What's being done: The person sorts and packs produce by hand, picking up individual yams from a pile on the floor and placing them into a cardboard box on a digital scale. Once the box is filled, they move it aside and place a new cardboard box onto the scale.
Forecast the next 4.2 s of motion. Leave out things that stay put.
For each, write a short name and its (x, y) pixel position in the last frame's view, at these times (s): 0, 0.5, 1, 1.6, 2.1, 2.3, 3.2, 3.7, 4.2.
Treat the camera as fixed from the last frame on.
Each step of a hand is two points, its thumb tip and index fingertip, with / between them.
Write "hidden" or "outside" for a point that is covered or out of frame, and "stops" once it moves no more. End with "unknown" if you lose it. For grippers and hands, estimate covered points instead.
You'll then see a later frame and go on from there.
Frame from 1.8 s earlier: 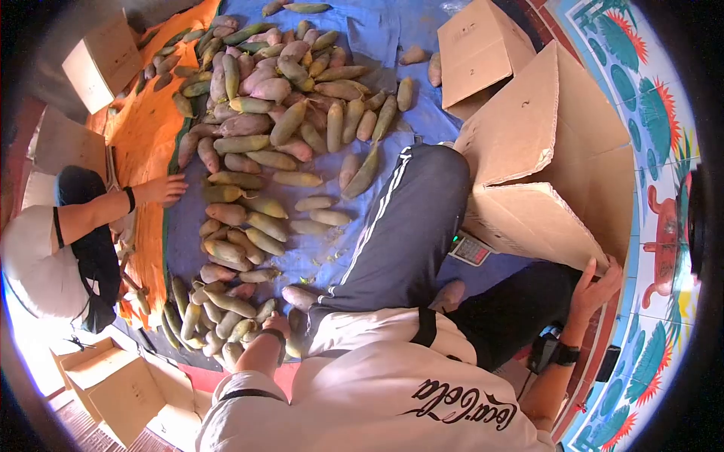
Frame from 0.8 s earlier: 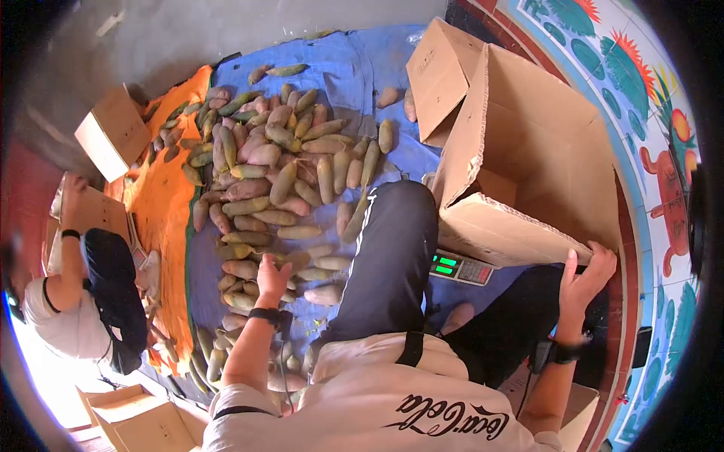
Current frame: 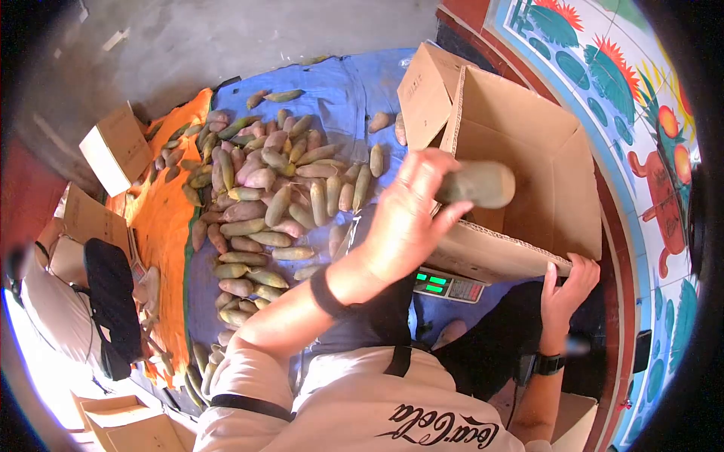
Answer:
plump pink yam: (316, 308) (316, 308) (316, 308) (322, 311) (328, 298) (322, 279) (488, 194) hidden hidden
left hand: (458, 208)/(452, 164) (304, 242)/(297, 229) (306, 316)/(297, 304) (318, 327)/(305, 311) (332, 306)/(321, 305) (325, 294)/(309, 288) (469, 210)/(480, 164) (317, 245)/(315, 238) (268, 304)/(265, 297)

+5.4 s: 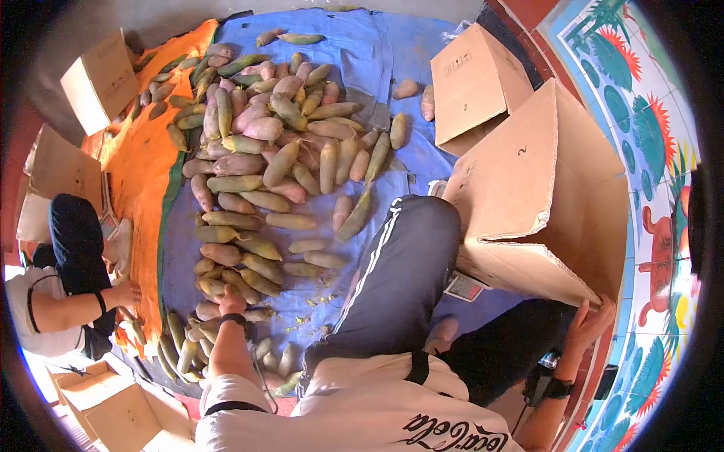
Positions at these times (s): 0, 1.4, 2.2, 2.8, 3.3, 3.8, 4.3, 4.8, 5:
green-brown yam: (215, 288) (338, 203) hidden hidden hidden hidden hidden hidden hidden
long green yam: (260, 282) (260, 282) (260, 282) (260, 282) (260, 282) (260, 282) (260, 282) (262, 283) (271, 292)
left hand: (239, 300)/(236, 288) (329, 236)/(329, 223) (528, 245)/(555, 227) (291, 271)/(289, 272) (279, 294)/(273, 280) (274, 303)/(266, 289) (277, 300)/(273, 284) (280, 295)/(278, 293) (281, 289)/(281, 292)

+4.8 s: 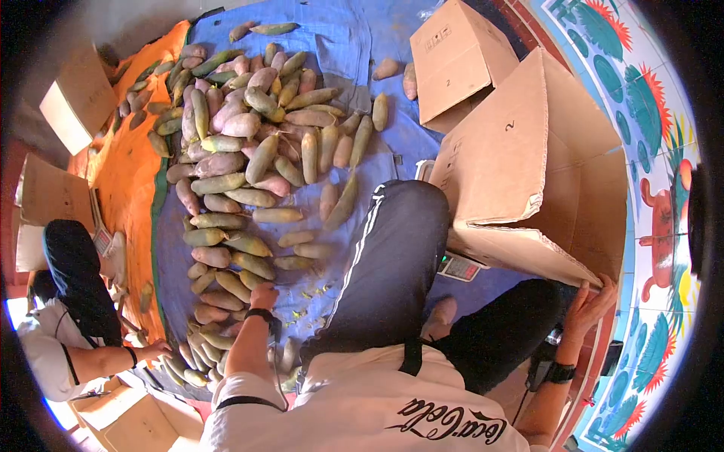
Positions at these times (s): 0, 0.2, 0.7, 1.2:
long green yam: (255, 281) (263, 290) (329, 221) (629, 217)
left hand: (276, 291)/(273, 288) (275, 285)/(276, 287) (318, 234)/(318, 232) (543, 242)/(572, 205)

